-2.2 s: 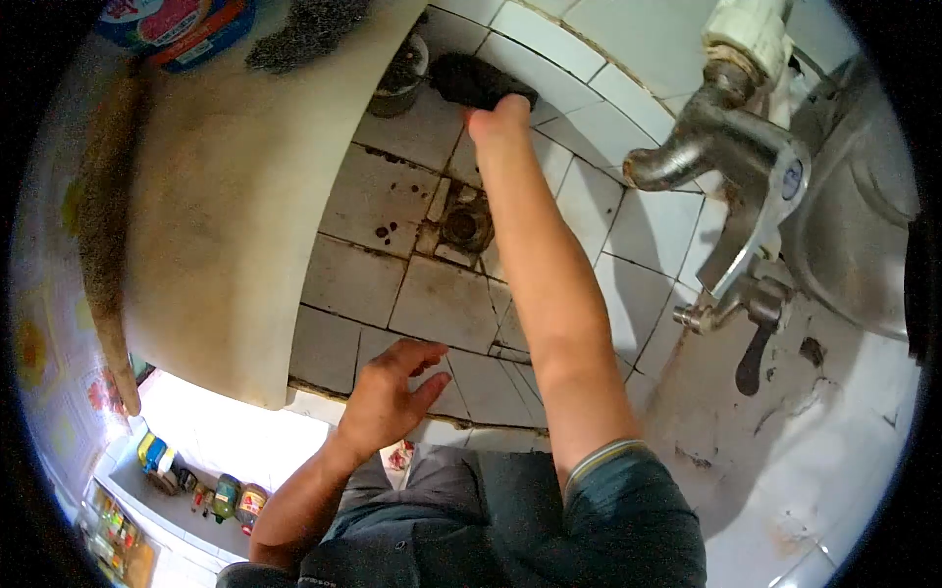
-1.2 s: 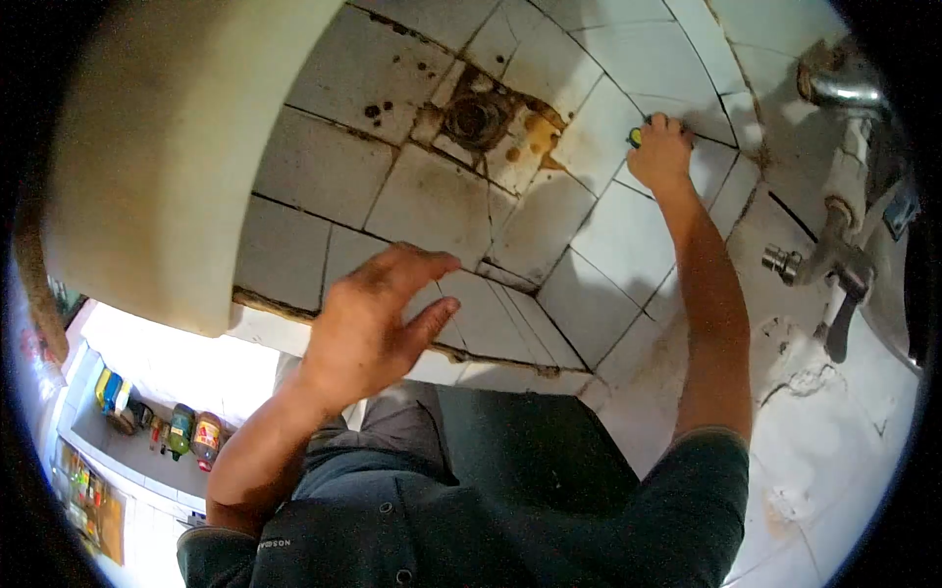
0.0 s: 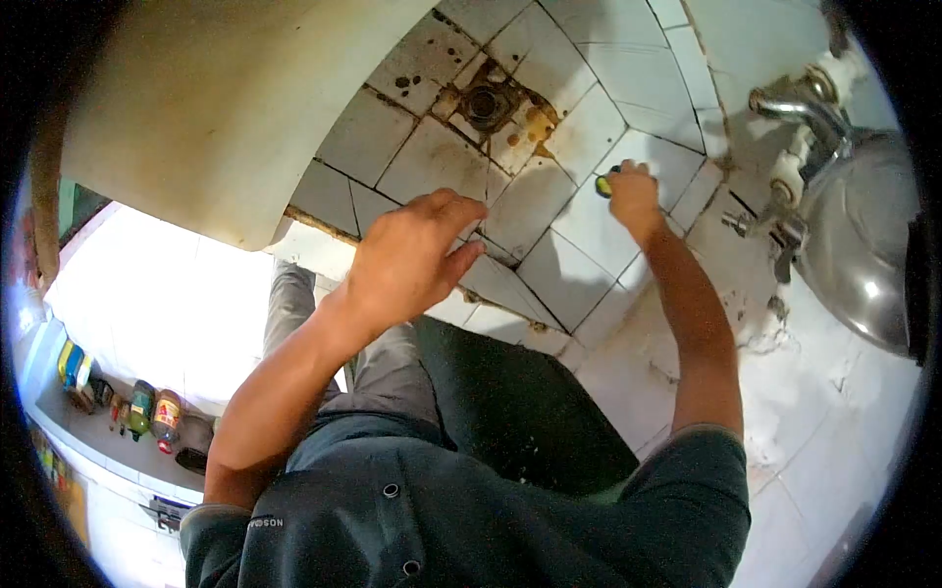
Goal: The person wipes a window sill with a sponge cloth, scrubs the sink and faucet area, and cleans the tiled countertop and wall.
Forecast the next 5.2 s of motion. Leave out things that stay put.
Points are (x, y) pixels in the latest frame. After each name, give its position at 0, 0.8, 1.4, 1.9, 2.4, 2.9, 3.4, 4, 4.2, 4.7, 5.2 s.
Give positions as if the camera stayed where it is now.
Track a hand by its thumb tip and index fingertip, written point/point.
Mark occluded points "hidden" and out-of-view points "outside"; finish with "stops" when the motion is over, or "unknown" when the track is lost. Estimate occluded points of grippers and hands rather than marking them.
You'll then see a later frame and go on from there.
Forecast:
dark gray and yellow cleaning cloth: (612, 181) (573, 318) (584, 318) (673, 339) (696, 305) (677, 274) (731, 280) (569, 180) (595, 192) (535, 214) (529, 228)
left hand: (475, 247)/(480, 214) (578, 324)/(591, 252) (650, 202)/(588, 183) (613, 219)/(566, 205) (651, 278)/(621, 203) (677, 320)/(707, 207) (736, 301)/(741, 252) (620, 194)/(607, 176) (616, 173)/(596, 154) (549, 167)/(540, 161) (558, 194)/(535, 149)
right hand: (617, 191)/(614, 184) (595, 285)/(563, 248) (623, 310)/(606, 289) (793, 418)/(800, 343) (767, 363)/(772, 277) (685, 299)/(689, 241) (641, 240)/(567, 205) (636, 164)/(601, 140) (681, 207)/(632, 163) (686, 253)/(641, 285) (736, 311)/(682, 215)

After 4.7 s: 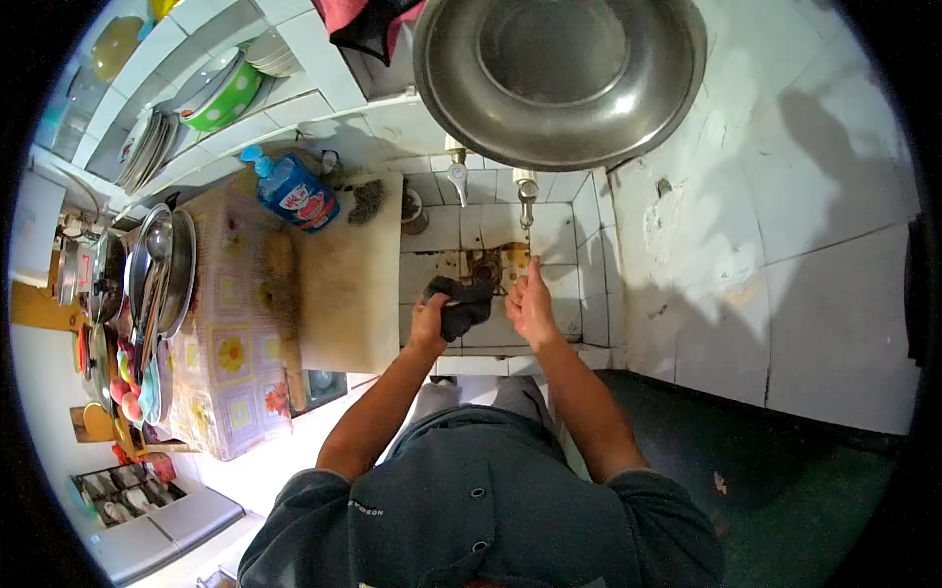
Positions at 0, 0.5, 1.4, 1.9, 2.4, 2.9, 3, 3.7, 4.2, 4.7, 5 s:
dark gray and yellow cleaning cloth: (461, 304) (450, 310) (447, 307) (463, 306) (448, 300) (434, 301) (437, 299) (458, 275) (468, 278) (480, 275) (481, 278)
left hand: (442, 289)/(449, 288) (436, 295)/(436, 288) (435, 292)/(440, 287) (451, 295)/(451, 288) (437, 286)/(442, 283) (425, 288)/(429, 281) (426, 286)/(439, 280) (432, 262)/(438, 259) (454, 292)/(462, 268) (446, 264)/(447, 270) (436, 256)/(442, 265)
right hand: (539, 254)/(532, 289) (532, 256)/(482, 258) (542, 251)/(487, 251) (493, 277)/(499, 251) (526, 248)/(507, 248) (495, 283)/(499, 289) (489, 288)/(473, 304) (479, 262)/(472, 245) (474, 288)/(472, 235) (501, 283)/(514, 247) (512, 279)/(524, 250)

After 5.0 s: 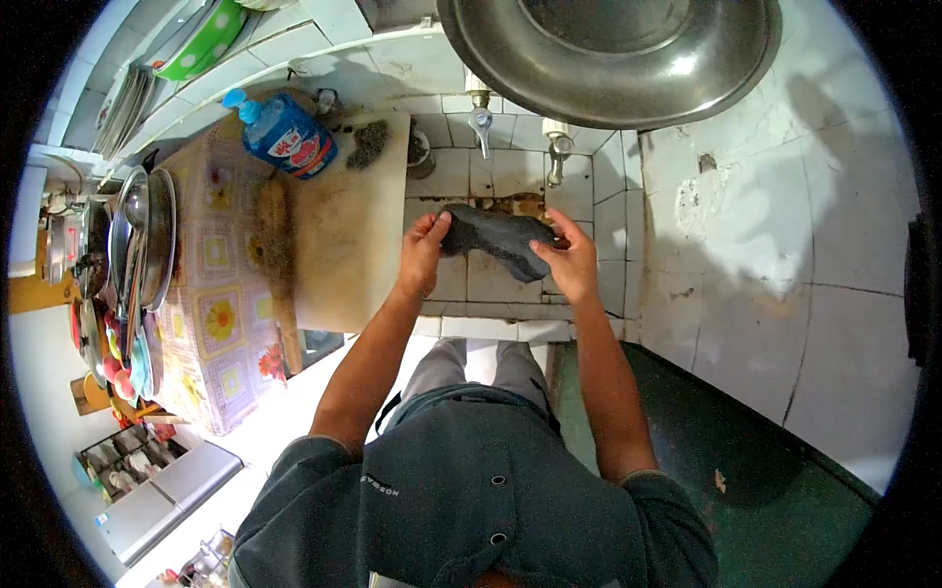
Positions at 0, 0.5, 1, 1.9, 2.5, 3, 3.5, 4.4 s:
dark gray and yellow cleaning cloth: (497, 238) (513, 264) (506, 247) (495, 243) (497, 256) (506, 243) stops
left hand: (448, 212)/(454, 221) (531, 295)/(530, 280) (500, 224)/(493, 226) (471, 210)/(460, 203) (499, 214)/(493, 217) (487, 225)/(481, 232) (503, 245)/(496, 228) (505, 221)/(497, 215)
right hand: (532, 242)/(547, 210) (533, 224)/(497, 235) (520, 231)/(504, 233) (537, 241)/(540, 229) (510, 223)/(499, 226) (535, 214)/(520, 215) (542, 236)/(523, 237) (518, 220)/(501, 223)

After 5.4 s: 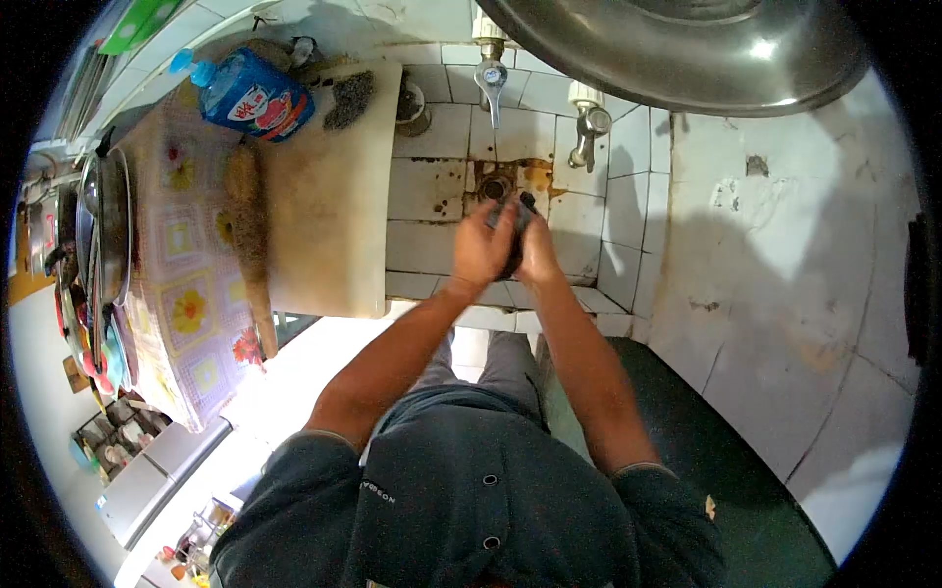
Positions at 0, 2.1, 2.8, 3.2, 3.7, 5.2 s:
dark gray and yellow cleaning cloth: (512, 235) (513, 217) (501, 215) (509, 237) (532, 217) (497, 207)
left hand: (511, 209)/(502, 210) (520, 222)/(511, 215) (451, 201)/(457, 196) (499, 255)/(500, 224) (552, 246)/(537, 231) (449, 179)/(451, 181)
right hand: (519, 197)/(502, 202) (514, 203)/(501, 199) (540, 234)/(561, 182) (551, 204)/(503, 195) (544, 205)/(521, 213) (539, 215)/(560, 184)

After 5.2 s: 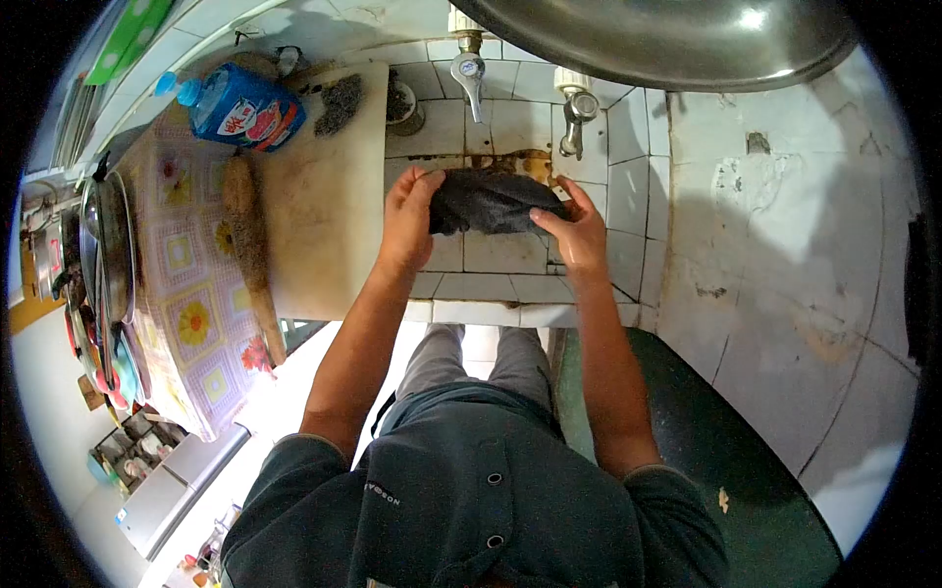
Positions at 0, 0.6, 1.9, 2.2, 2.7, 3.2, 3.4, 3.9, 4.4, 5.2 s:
dark gray and yellow cleaning cloth: (492, 201) (518, 204) (495, 221) (502, 219) (510, 241) (504, 233) (504, 228) (489, 215) (519, 228) (519, 229)
left hand: (440, 176)/(442, 179) (544, 241)/(521, 243) (448, 200)/(449, 198) (487, 197)/(504, 195) (510, 196)/(503, 202) (493, 192)/(490, 203) (477, 223)/(475, 211) (460, 194)/(470, 190) (527, 262)/(519, 245) (508, 199)/(495, 189)
right hand: (535, 207)/(556, 173) (529, 201)/(515, 204) (536, 221)/(555, 174) (547, 207)/(503, 196) (514, 193)/(500, 199) (518, 185)/(506, 197) (521, 233)/(516, 195) (534, 216)/(557, 176) (530, 206)/(509, 203) (517, 208)/(491, 202)

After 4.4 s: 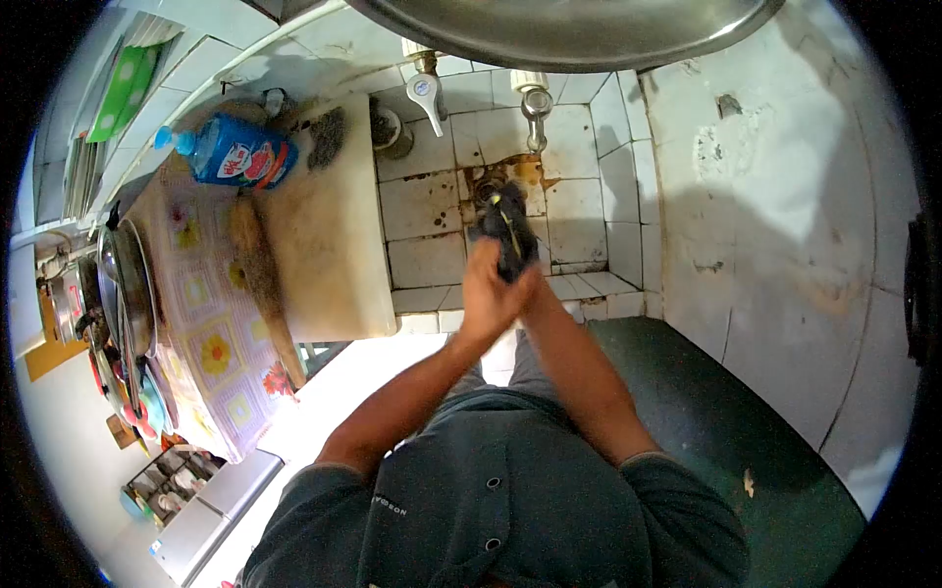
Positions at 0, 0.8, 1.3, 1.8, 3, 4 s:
dark gray and yellow cleaning cloth: (506, 231) (504, 231) (459, 249) (437, 260) (615, 217) (872, 406)
left hand: (516, 263)/(506, 247) (486, 204)/(474, 196) (464, 223)/(450, 205) (422, 218)/(406, 197) (618, 240)/(607, 199) (845, 417)/(887, 411)
right hand: (516, 209)/(496, 208) (502, 212)/(476, 210) (470, 235)/(450, 237) (453, 232)/(427, 227) (640, 227)/(607, 214) (641, 298)/(629, 288)

